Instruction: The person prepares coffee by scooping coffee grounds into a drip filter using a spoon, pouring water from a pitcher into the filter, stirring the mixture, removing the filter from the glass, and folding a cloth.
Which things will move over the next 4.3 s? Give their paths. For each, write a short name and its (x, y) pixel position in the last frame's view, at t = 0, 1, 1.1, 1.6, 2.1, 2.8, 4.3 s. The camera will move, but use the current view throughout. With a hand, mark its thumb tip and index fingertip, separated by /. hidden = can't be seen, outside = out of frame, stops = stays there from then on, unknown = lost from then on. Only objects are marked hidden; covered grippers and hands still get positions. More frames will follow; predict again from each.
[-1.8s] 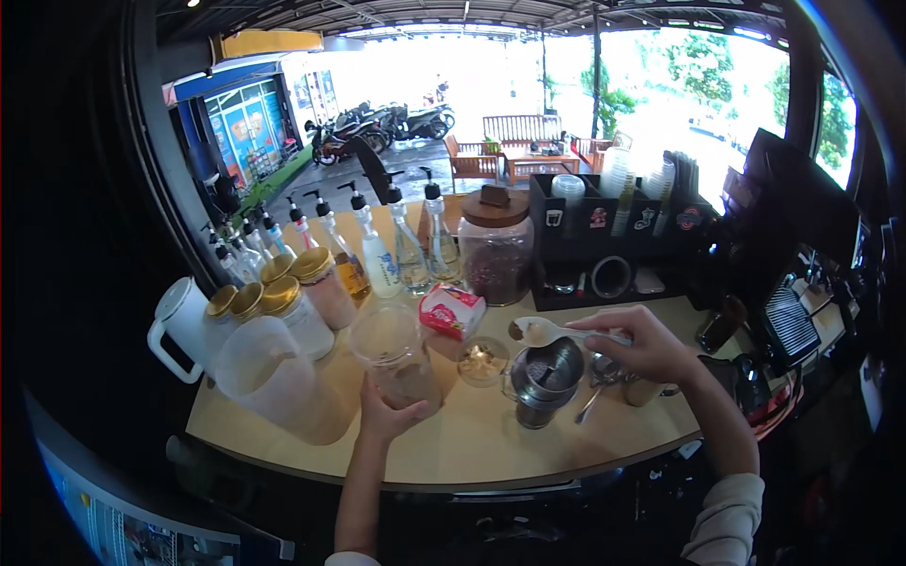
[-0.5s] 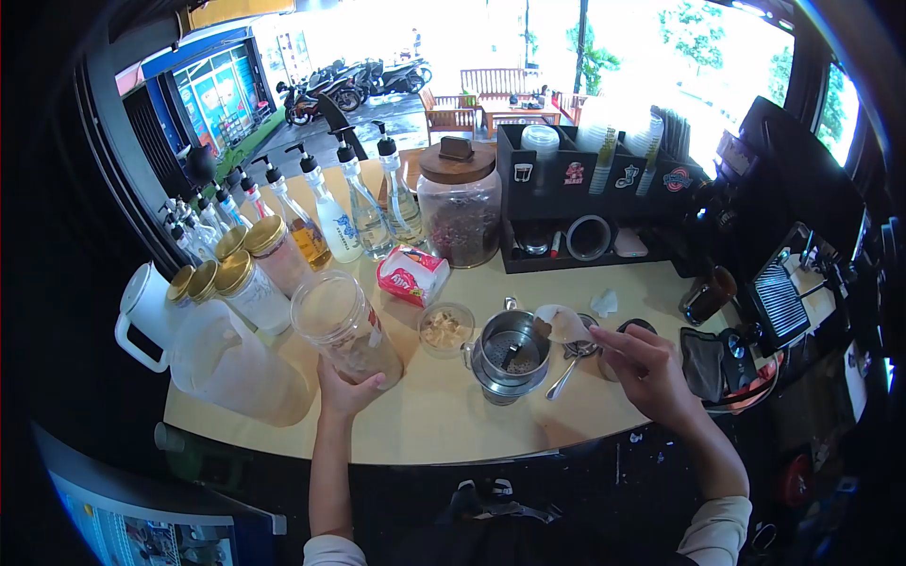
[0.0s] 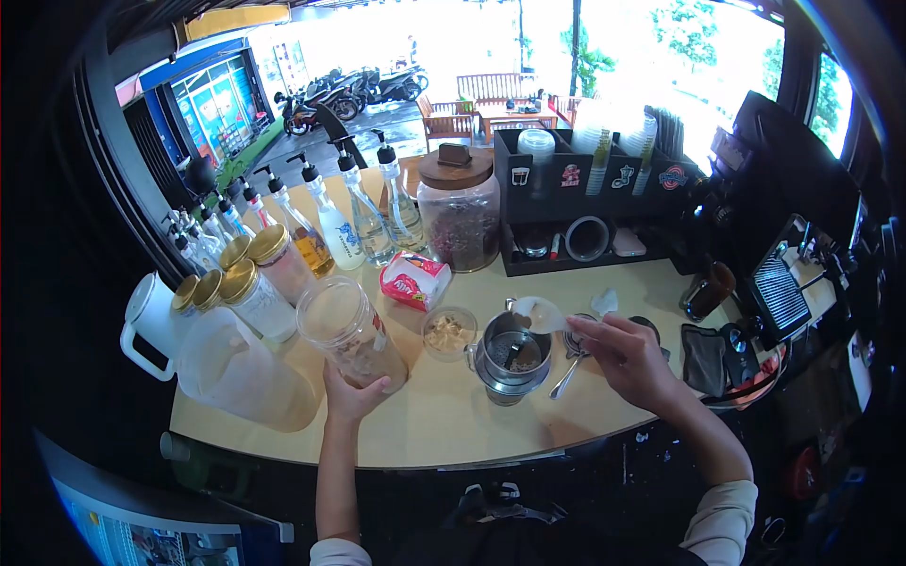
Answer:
white plastic spoon: (545, 317) (558, 315) (557, 320) (550, 337) (348, 302) hidden hidden
small steel pitcher: (644, 333) (644, 333) (644, 333) (644, 333) (644, 333) (644, 333) (629, 347)
left hand: (391, 380)/(351, 336) (391, 380)/(350, 334) (392, 380)/(350, 335) (391, 381)/(347, 335) (386, 377)/(341, 343) (361, 371)/(306, 350) (542, 375)/(490, 311)
right hand: (587, 348)/(568, 318) (594, 355)/(580, 318) (595, 360)/(582, 323) (597, 376)/(578, 342) (433, 314)/(414, 303) (427, 325)/(409, 306) (662, 344)/(660, 352)

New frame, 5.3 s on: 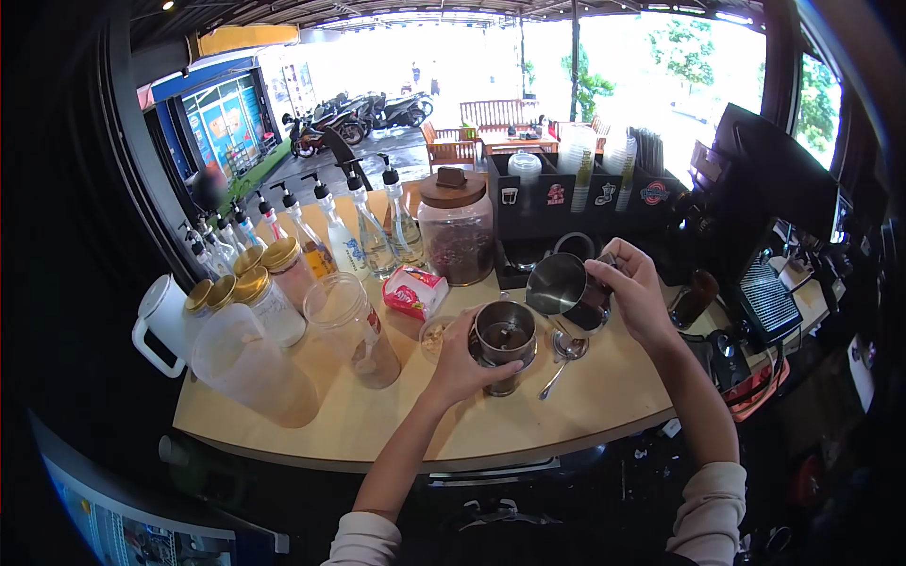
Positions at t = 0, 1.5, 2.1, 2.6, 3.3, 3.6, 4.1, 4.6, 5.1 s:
metal drip coffee filter: (504, 334) (504, 334) (504, 328) (501, 324) (497, 316) (498, 306) (497, 301) (508, 321) (508, 322)
small steel pitcher: (569, 290) (552, 278) (545, 266) (549, 262) (630, 331) (643, 346) stops
metal spoon: (558, 372) (558, 372) (558, 372) (558, 372) (558, 372) (558, 372) (558, 372) (549, 385) (603, 294)
left hand: (519, 366)/(493, 306) (520, 365)/(493, 310) (521, 361)/(495, 304) (517, 358)/(492, 299) (512, 348)/(487, 288) (508, 340)/(487, 278) (508, 334)/(487, 272) (517, 354)/(494, 293) (518, 354)/(492, 291)
right hand: (589, 260)/(605, 269) (563, 255)/(587, 258) (555, 242)/(577, 243) (561, 237)/(583, 240) (651, 314)/(661, 321) (664, 336)/(671, 347) (645, 350)/(649, 350) (560, 375)/(558, 372) (617, 299)/(615, 296)

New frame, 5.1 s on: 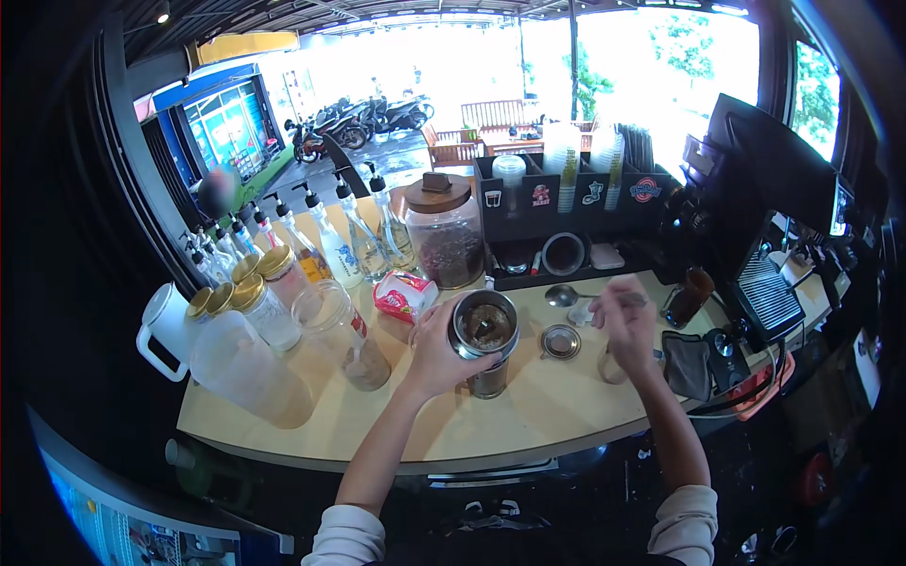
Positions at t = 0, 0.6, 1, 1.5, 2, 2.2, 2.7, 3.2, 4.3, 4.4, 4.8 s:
metal spoon: (583, 296) (506, 353) (498, 329) (513, 331) (511, 323) (517, 314) (507, 332) (507, 328) (516, 356) (517, 358) (516, 347)
left hand: (496, 357)/(469, 295) (493, 361)/(477, 293) (487, 365)/(480, 297) (493, 372)/(485, 301) (503, 358)/(476, 300) (500, 354)/(471, 294) (501, 358)/(474, 292) (499, 362)/(475, 293) (482, 365)/(477, 296) (480, 367)/(482, 299) (489, 370)/(489, 304)
right hand: (596, 300)/(594, 298) (509, 355)/(493, 343) (516, 349)/(499, 336) (511, 342)/(505, 331) (518, 322)/(513, 322) (538, 304)/(532, 305) (518, 361)/(503, 337) (522, 358)/(506, 336) (524, 361)/(513, 353) (523, 364)/(512, 356) (519, 354)/(512, 348)

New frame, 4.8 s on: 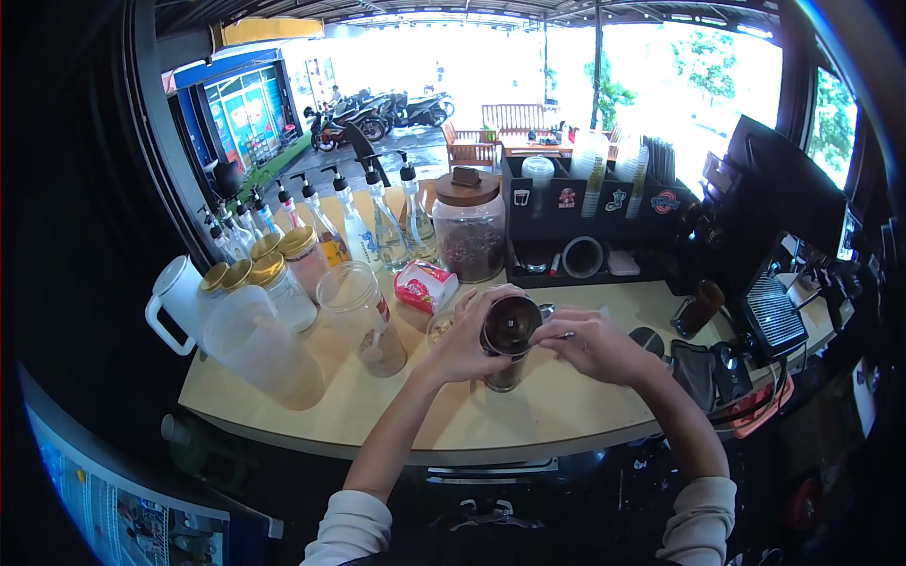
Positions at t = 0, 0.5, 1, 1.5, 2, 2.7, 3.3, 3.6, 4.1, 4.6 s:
metal spoon: (544, 338) (535, 341) (535, 324) (534, 321) (532, 321) (533, 319) (534, 317) (538, 313) stops
left hand: (512, 361)/(519, 296) (521, 353)/(511, 290) (515, 357)/(512, 289) (511, 355)/(501, 285) (508, 357)/(497, 285) (513, 359)/(511, 290) (515, 354)/(501, 282) (515, 352)/(501, 281) (512, 361)/(516, 293) (534, 354)/(501, 292)
right hand: (547, 345)/(540, 339) (540, 344)/(532, 338) (540, 331)/(539, 326) (534, 322)/(532, 320) (532, 323)/(530, 322) (528, 323)/(525, 321) (529, 323)/(529, 321) (534, 319)/(532, 316) (537, 313)/(536, 308) (541, 313)/(542, 309)

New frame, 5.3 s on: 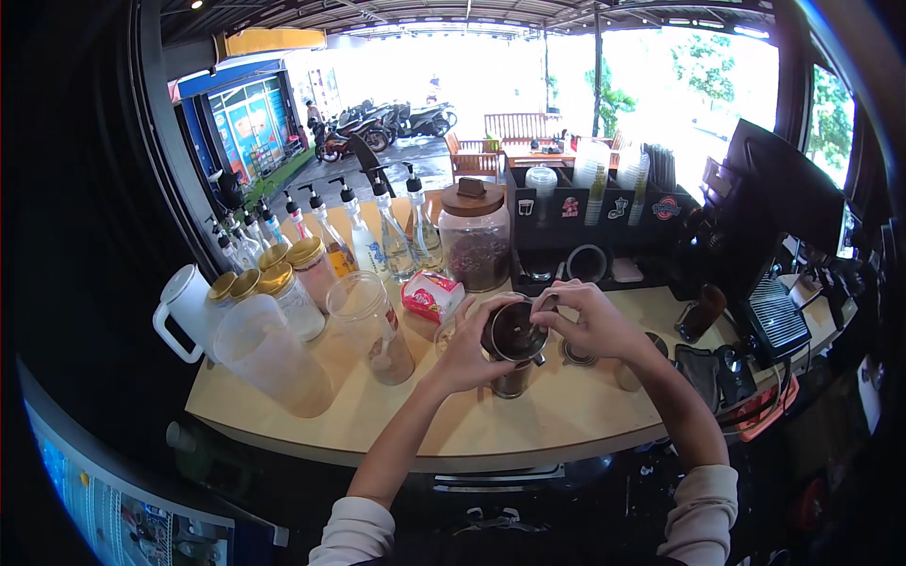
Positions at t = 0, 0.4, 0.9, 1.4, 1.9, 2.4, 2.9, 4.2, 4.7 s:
metal spoon: (541, 313) (538, 313) (529, 307) (527, 300) (532, 295) (534, 301) (541, 312) (556, 297) (547, 304)
left hand: (518, 365)/(513, 298) (530, 367)/(518, 299) (522, 363)/(513, 297) (506, 356)/(513, 287) (507, 358)/(512, 291) (508, 357)/(505, 291) (508, 356)/(504, 288) (519, 355)/(501, 296) (503, 348)/(480, 282)
right hand: (540, 316)/(539, 314) (538, 318)/(543, 320) (525, 310)/(533, 310) (521, 302)/(534, 303) (526, 296)/(535, 300) (529, 304)/(535, 306) (537, 321)/(546, 314) (573, 276)/(564, 288) (558, 289)/(556, 298)

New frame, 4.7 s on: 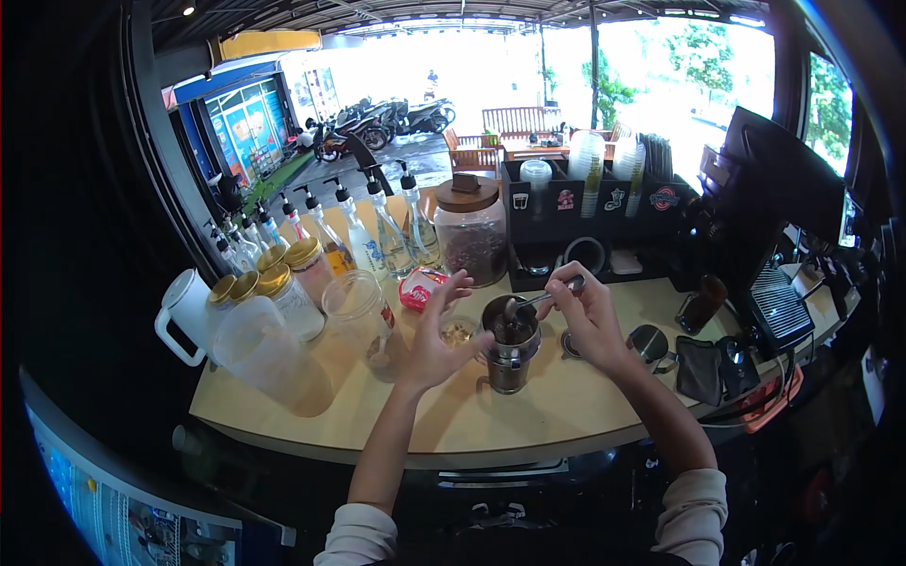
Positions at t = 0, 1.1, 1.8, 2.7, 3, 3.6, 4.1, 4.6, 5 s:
small steel pitcher: (644, 348) (647, 356) (598, 293) (546, 271) (545, 268) (535, 266) (544, 262) (556, 262) (563, 267)
metal spoon: (539, 299) (546, 291) (474, 283) (468, 286) (472, 285) (460, 286) (456, 286) (468, 288) (484, 294)
left hand: (497, 343)/(472, 278) (565, 295)/(563, 294) (488, 281)/(492, 285) (479, 283)/(483, 291) (482, 283)/(486, 290) (470, 283)/(475, 288) (465, 283)/(469, 288) (478, 285)/(481, 289) (492, 293)/(494, 292)
right hand: (550, 283)/(548, 292) (664, 359)/(660, 368) (623, 277)/(628, 288) (557, 257)/(582, 260) (557, 257)/(580, 257) (546, 254)/(569, 254) (554, 249)/(577, 249) (566, 249)/(590, 247) (579, 249)/(599, 252)

